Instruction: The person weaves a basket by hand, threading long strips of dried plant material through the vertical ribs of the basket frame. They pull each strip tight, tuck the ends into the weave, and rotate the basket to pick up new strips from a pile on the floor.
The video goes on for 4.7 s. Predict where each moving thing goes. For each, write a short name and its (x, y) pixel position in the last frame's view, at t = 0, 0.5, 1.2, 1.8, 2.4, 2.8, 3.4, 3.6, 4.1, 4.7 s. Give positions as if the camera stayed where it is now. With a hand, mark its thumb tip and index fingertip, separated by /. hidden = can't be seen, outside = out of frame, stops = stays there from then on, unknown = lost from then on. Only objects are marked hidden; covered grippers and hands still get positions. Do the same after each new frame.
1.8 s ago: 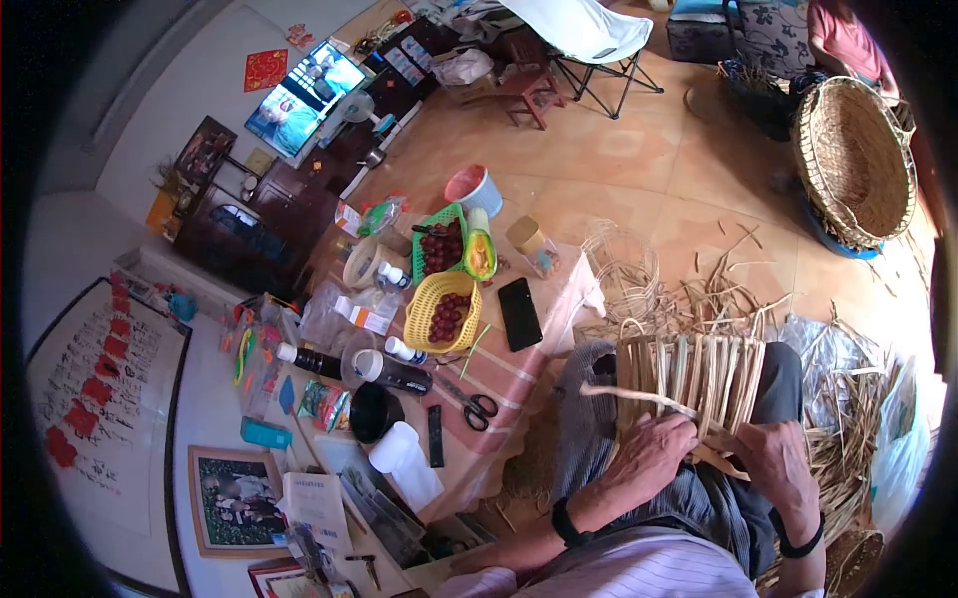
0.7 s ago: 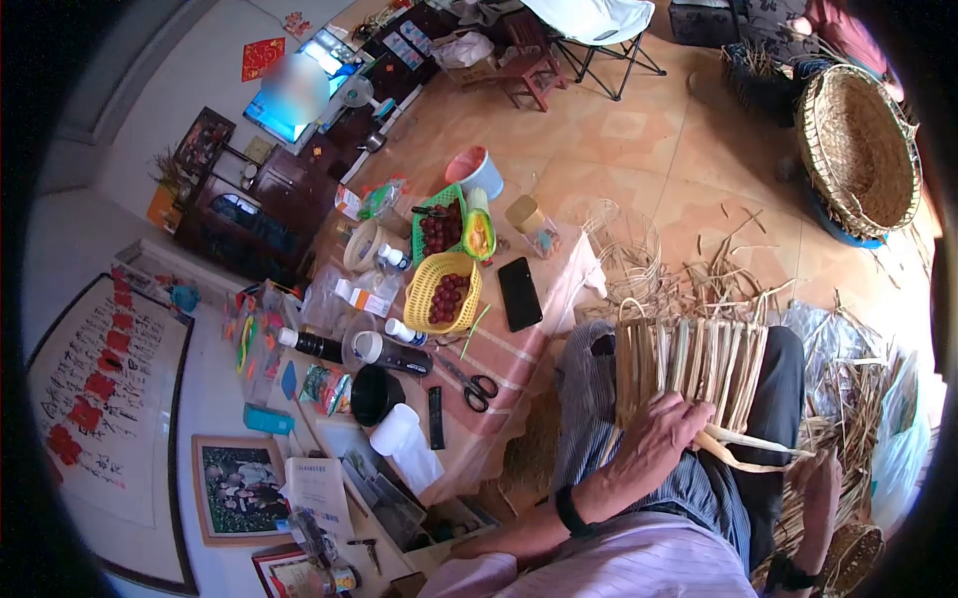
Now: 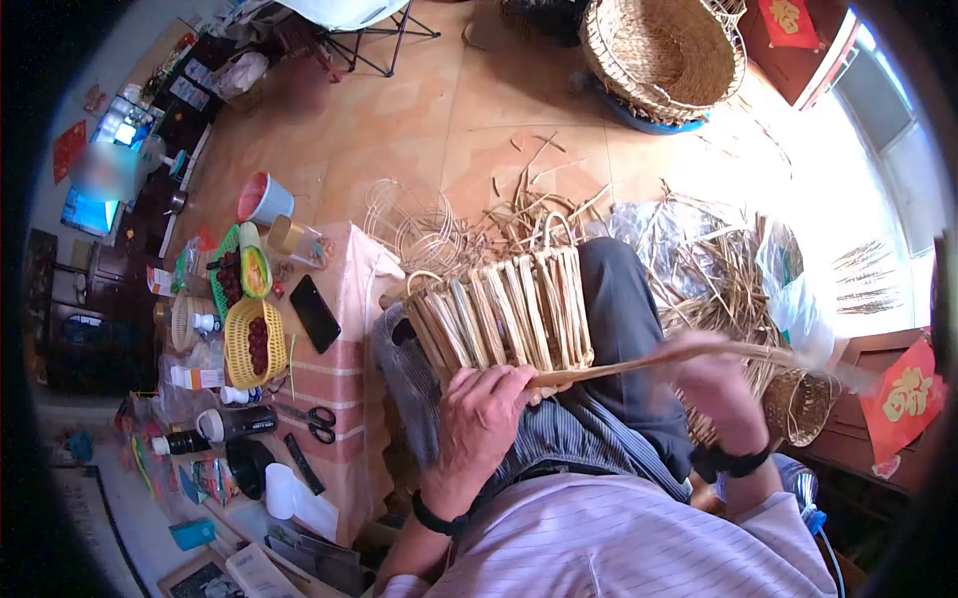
small ribbed straw basket with loop handles: (501, 318) (487, 323) (477, 325) (483, 327) (481, 330) (494, 316) (504, 323) (503, 323) (505, 315) (507, 315)
long dried plant strip: (581, 392) (581, 392) (581, 392) (581, 392) (581, 392) (581, 392) (581, 392) (587, 399) (589, 407) (583, 424)
long dried plant strip: (689, 353) (517, 292) (482, 290) (506, 267) (481, 291) (497, 342) (540, 357) (542, 360) (556, 374) (612, 410)
left hand: (535, 393)/(530, 374) (534, 391)/(522, 348) (526, 375)/(526, 358) (528, 385)/(523, 379) (532, 385)/(531, 367) (546, 387)/(529, 352) (544, 419)/(535, 371) (532, 413)/(533, 376) (522, 404)/(532, 373) (498, 406)/(507, 382)
right hand: (663, 369)/(656, 370) (529, 332)/(530, 313) (524, 324)/(506, 288) (521, 329)/(512, 296) (538, 341)/(541, 323) (603, 312)/(609, 307) (608, 382)/(605, 392) (578, 388)/(588, 387) (582, 407)/(585, 405) (675, 416)/(660, 449)

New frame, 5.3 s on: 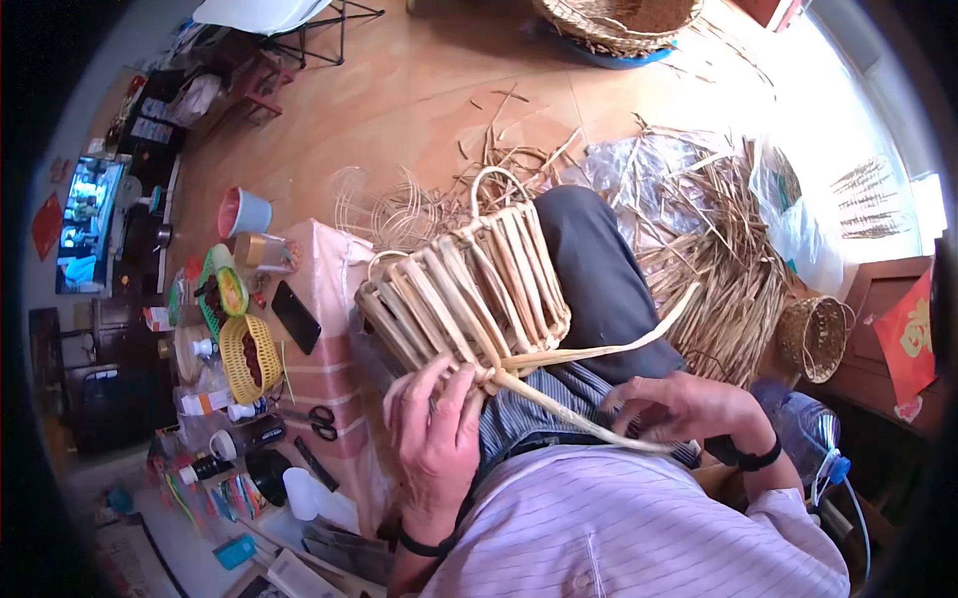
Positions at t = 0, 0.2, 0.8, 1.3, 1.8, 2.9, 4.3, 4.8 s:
small ribbed straw basket with loop handles: (464, 293) (456, 297) (437, 310) (416, 322) (432, 314) (437, 307) (444, 293) (444, 303)
long dried plant strip: (576, 419) (578, 422) (504, 280) (475, 299) (473, 291) (504, 367) (423, 301) (423, 361)
left hand: (476, 397)/(469, 364) (501, 395)/(501, 357) (509, 378)/(494, 354) (487, 368)/(472, 328) (497, 360)/(488, 326) (501, 360)/(491, 342) (486, 378)/(459, 353) (469, 383)/(456, 347)
right hand: (640, 442)/(606, 409) (582, 437)/(547, 413) (478, 288)/(467, 277) (462, 268)/(450, 255) (490, 267)/(473, 245) (512, 324)/(519, 308) (596, 243)/(573, 253) (506, 360)/(536, 370)

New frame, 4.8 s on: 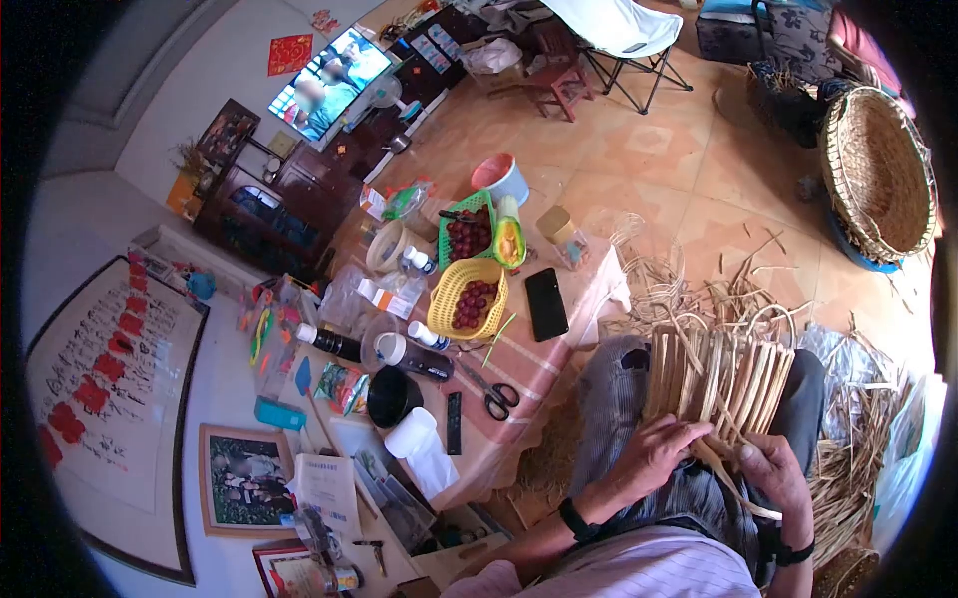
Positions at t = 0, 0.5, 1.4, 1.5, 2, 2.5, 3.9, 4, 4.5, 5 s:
long dried plant strip: (730, 419) (743, 428) (754, 459) stops
long dried plant strip: (737, 493) (737, 493) (719, 477) (715, 478) (781, 470) (800, 383) (680, 389) (714, 378) (735, 419) (730, 425)
left hand: (685, 453)/(706, 422) (691, 456)/(707, 428) (692, 440)/(703, 429) (692, 436)/(700, 428) (699, 451)/(703, 436) (689, 440)/(699, 420) (682, 445)/(704, 427) (682, 447)/(702, 428) (684, 436)/(697, 423) (695, 427)/(721, 410)
right hand: (741, 451)/(740, 470) (788, 468)/(762, 489) (709, 515)/(721, 499) (707, 509)/(715, 501) (841, 474)/(828, 483) (774, 388)/(761, 395) (711, 387)/(720, 380) (718, 391)/(726, 377) (756, 451)/(768, 442) (765, 441)/(754, 456)

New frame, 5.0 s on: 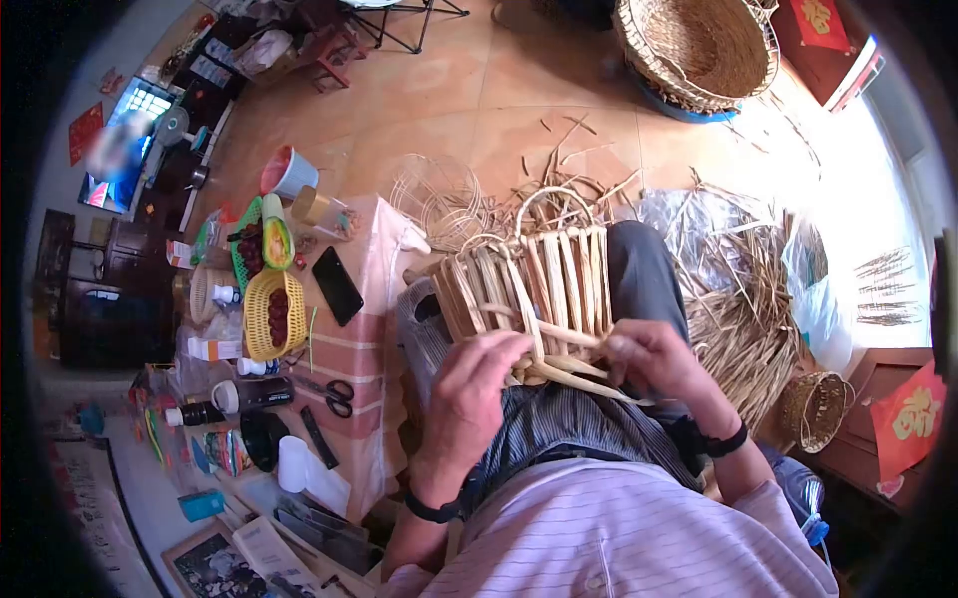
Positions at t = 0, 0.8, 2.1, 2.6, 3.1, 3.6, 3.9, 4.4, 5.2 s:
small ribbed straw basket with loop handles: (528, 296) (526, 299) (507, 310) (512, 303) (521, 301) stops
long dried plant strip: (588, 384) (590, 390) (525, 354) (546, 358) (568, 353) (576, 342) (584, 317) (581, 355) (636, 350)
long dried plant strip: (566, 333) (586, 411) stops
left hand: (504, 361)/(524, 333) (522, 372)/(544, 335) (539, 380)/(538, 342) (544, 371)/(545, 345) (549, 376)/(543, 343) (549, 382)/(547, 348) (540, 391)/(534, 361) (531, 386)/(522, 360) (477, 368)/(490, 343)
right hand: (610, 341)/(606, 359) (611, 413)/(611, 405) (540, 294)/(538, 283) (543, 319)/(533, 294) (583, 342)/(592, 319) (614, 383)/(618, 366) (608, 312)/(612, 314) (585, 361)/(597, 376) (706, 301)/(691, 318)

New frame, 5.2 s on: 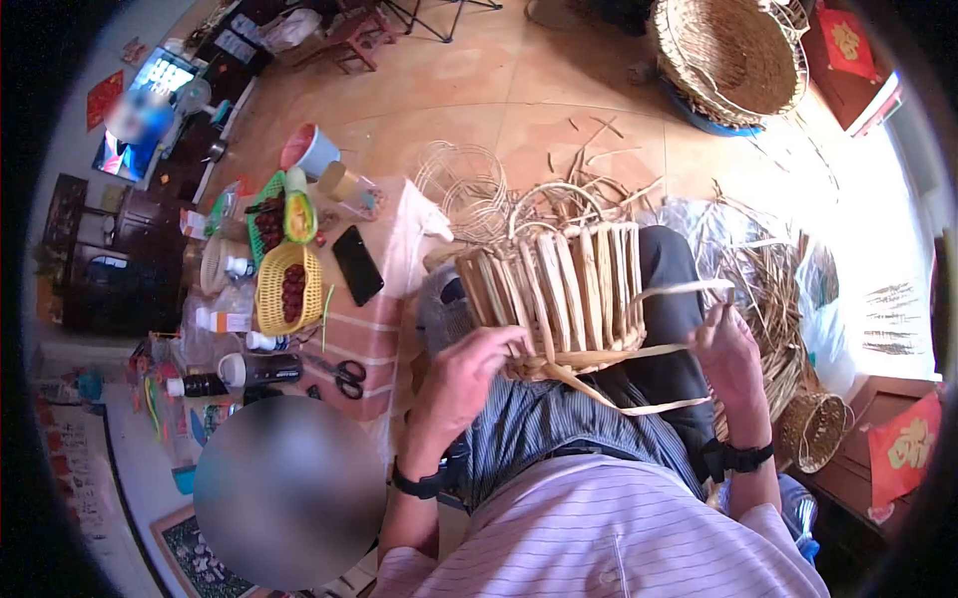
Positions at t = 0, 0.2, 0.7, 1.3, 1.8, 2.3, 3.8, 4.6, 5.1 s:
long dried plant strip: (659, 350) (662, 349) (612, 394) hidden hidden hidden (584, 410) stops
long dried plant strip: (614, 407) (614, 407) (643, 439) (609, 368) (607, 271) (564, 230) (502, 281) (563, 337) (608, 336)
left hand: (504, 355)/(519, 332) (518, 365)/(531, 333) (553, 383)/(551, 347) (549, 370)/(549, 352) (554, 365)/(545, 349) (552, 379)/(548, 332) (560, 375)/(558, 347) (554, 378)/(551, 349) (553, 375)/(553, 362)
right hand: (729, 308)/(713, 323) (724, 322)/(706, 328) (665, 474)/(648, 462) (603, 427)/(604, 402) (574, 352)/(583, 337) (543, 288)/(540, 269) (569, 343)/(534, 284) (627, 376)/(629, 348) (651, 336)/(653, 343)

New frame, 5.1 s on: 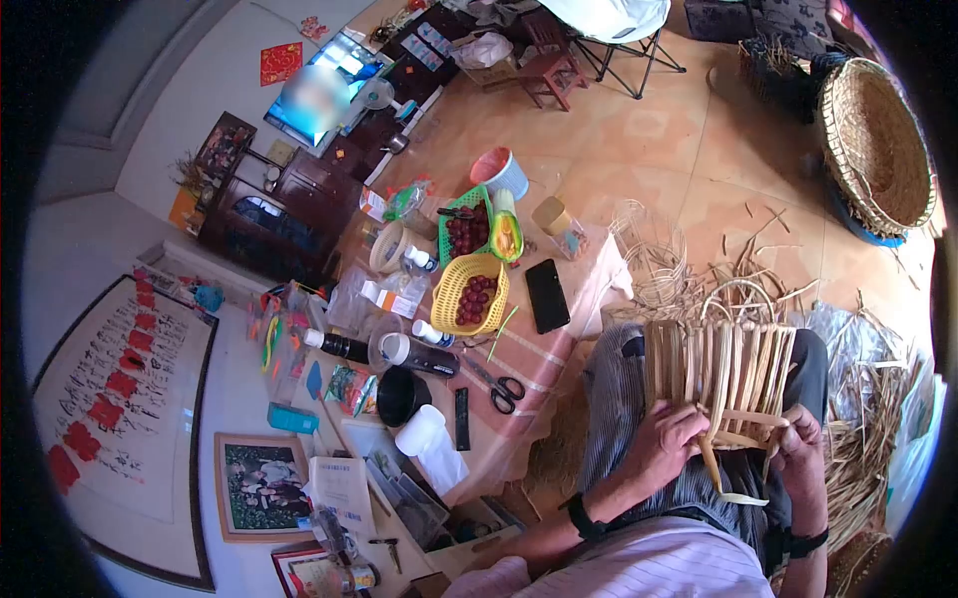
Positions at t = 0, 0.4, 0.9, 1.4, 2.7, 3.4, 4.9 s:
long dried plant strip: (717, 481) (717, 481) (788, 473) (786, 400) (747, 409) (750, 424) hidden
long dried plant strip: (753, 419) (788, 430) (769, 457) (769, 457) (769, 457) (769, 457) (773, 470)
left hand: (697, 443)/(703, 430) (684, 434)/(709, 397) (708, 444)/(719, 414) stops
right hand: (783, 428)/(782, 434) (828, 413)/(807, 423) (828, 496)/(795, 519) (761, 402)/(760, 388) (725, 393)/(730, 363) (747, 446)/(757, 444) (810, 530)/(800, 530)

